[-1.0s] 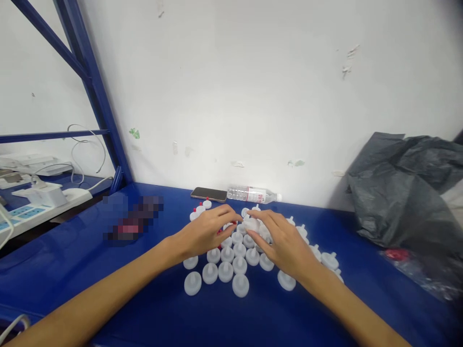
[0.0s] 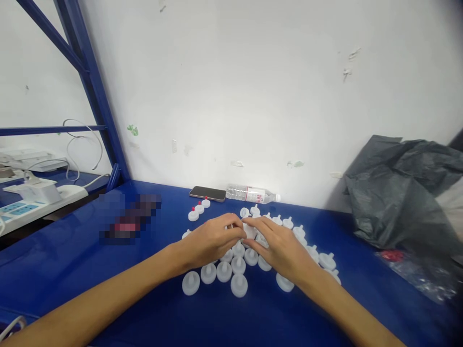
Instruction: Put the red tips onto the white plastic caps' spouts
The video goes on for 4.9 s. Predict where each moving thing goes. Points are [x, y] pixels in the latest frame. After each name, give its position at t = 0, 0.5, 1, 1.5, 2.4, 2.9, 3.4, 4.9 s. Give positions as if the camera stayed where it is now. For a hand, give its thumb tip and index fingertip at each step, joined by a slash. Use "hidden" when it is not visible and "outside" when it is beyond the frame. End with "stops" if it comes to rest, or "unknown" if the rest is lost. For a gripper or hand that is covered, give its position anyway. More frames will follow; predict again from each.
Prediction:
white plastic spout cap: [249, 230] [248, 227] [247, 228] [245, 229] [194, 225] [191, 225] hidden hidden
white plastic spout cap: [187, 235] [187, 235] [187, 235] [187, 235] [187, 235] [187, 235] [202, 230] [247, 237]
left hand: [238, 234]/[242, 243] [241, 224]/[239, 226] [239, 223]/[232, 242] unknown
right hand: [247, 236]/[238, 224] [250, 230]/[240, 222] [250, 232]/[236, 227] [246, 237]/[236, 241] [253, 235]/[237, 231] [251, 234]/[239, 234] [250, 236]/[236, 235] [240, 238]/[235, 231]

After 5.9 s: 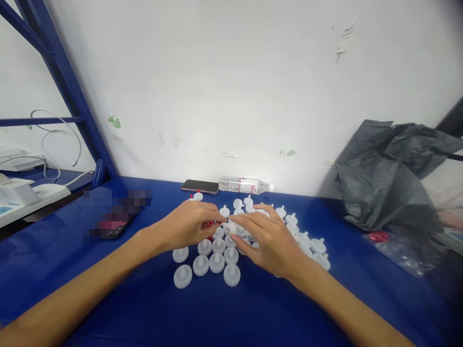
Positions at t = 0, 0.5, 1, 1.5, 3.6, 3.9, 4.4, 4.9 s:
white plastic spout cap: [233, 227] [233, 223] [234, 225] [206, 220] hidden [181, 228] [181, 228] hidden
white plastic spout cap: [181, 254] [181, 254] [181, 254] [181, 254] [181, 254] [181, 254] [180, 250] [227, 230]
small red tip: [217, 219] [224, 219] [226, 225] hidden hidden hidden hidden hidden
small red tip: hidden hidden hidden hidden hidden hidden [182, 245] [223, 221]
left hand: [215, 223]/[222, 232] [221, 219]/[222, 225] [223, 221]/[217, 235] [204, 204]/[200, 215] unknown
right hand: [232, 230]/[222, 222] [235, 227]/[227, 216] [236, 226]/[225, 218] [243, 221]/[228, 209] [239, 229]/[226, 235] [239, 230]/[226, 235] [240, 231]/[226, 234] [225, 234]/[227, 213]

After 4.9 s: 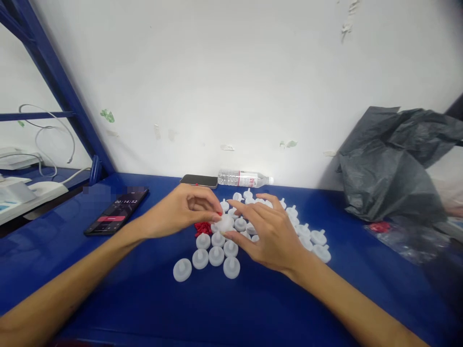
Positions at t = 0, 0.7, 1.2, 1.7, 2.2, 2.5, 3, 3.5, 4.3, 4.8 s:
white plastic spout cap: [225, 224] [237, 217] [235, 219] [236, 221] [229, 212] [205, 196] [204, 202] stops
small red tip: [220, 214] [229, 212] [227, 216] [227, 216] hidden hidden hidden [204, 195] stops
left hand: [224, 220]/[217, 218] [233, 215]/[230, 213] [234, 215]/[228, 222] [234, 217]/[227, 225] [223, 203]/[222, 207] [197, 193]/[203, 198] [202, 196]/[209, 200] [193, 202]/[200, 209] unknown
right hand: [223, 227]/[224, 207] [232, 219]/[231, 211] [232, 222]/[225, 212] [231, 223]/[221, 218] [228, 217]/[226, 204] [235, 215]/[229, 214] [233, 220]/[226, 221] [237, 219]/[233, 229] [186, 320]/[170, 283] [179, 330]/[172, 297]

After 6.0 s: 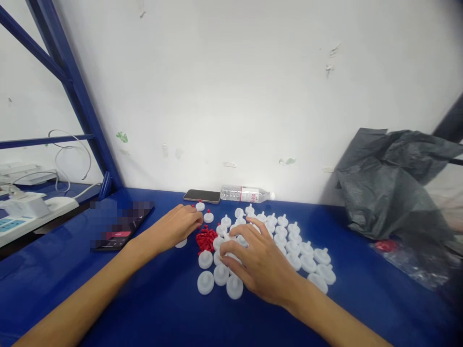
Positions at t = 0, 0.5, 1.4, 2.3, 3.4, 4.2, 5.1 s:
white plastic spout cap: hidden hidden [235, 246] [233, 240] [234, 240] [233, 244] [200, 219]
left hand: [196, 221]/[197, 228] [217, 224]/[223, 228] [211, 230]/[224, 238] unknown
right hand: [223, 250]/[219, 253] [230, 244]/[223, 246] [234, 248]/[223, 242] [233, 244]/[225, 242] [246, 247]/[223, 245] [242, 250]/[217, 251] [242, 240]/[226, 230]

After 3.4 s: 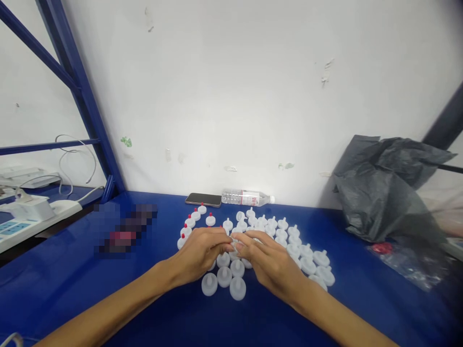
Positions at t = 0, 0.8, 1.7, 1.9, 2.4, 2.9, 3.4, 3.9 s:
white plastic spout cap: [236, 242] [235, 246] [202, 222] [200, 224] [202, 227] [201, 228] hidden hidden
left hand: [232, 242]/[223, 259] [231, 247]/[222, 262] [191, 219]/[202, 221] [188, 221]/[199, 224] [191, 222]/[201, 226] [192, 222]/[198, 227] [201, 224]/[208, 227] [206, 225]/[209, 227]
right hand: [248, 249]/[227, 247] [245, 252]/[221, 253] [244, 242]/[229, 232] [243, 240]/[231, 240] [239, 246]/[232, 250] stops

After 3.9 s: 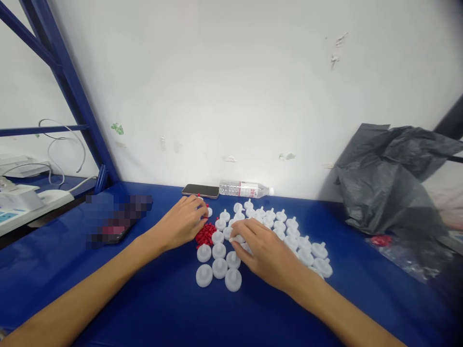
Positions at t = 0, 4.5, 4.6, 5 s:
small red tip: hidden [226, 259] [226, 250] [225, 226]
left hand: [201, 217]/[205, 218] [224, 261]/[220, 265] unknown
right hand: [236, 239]/[229, 242] [236, 236]/[225, 225] [236, 235]/[226, 222] [233, 238]/[224, 217]

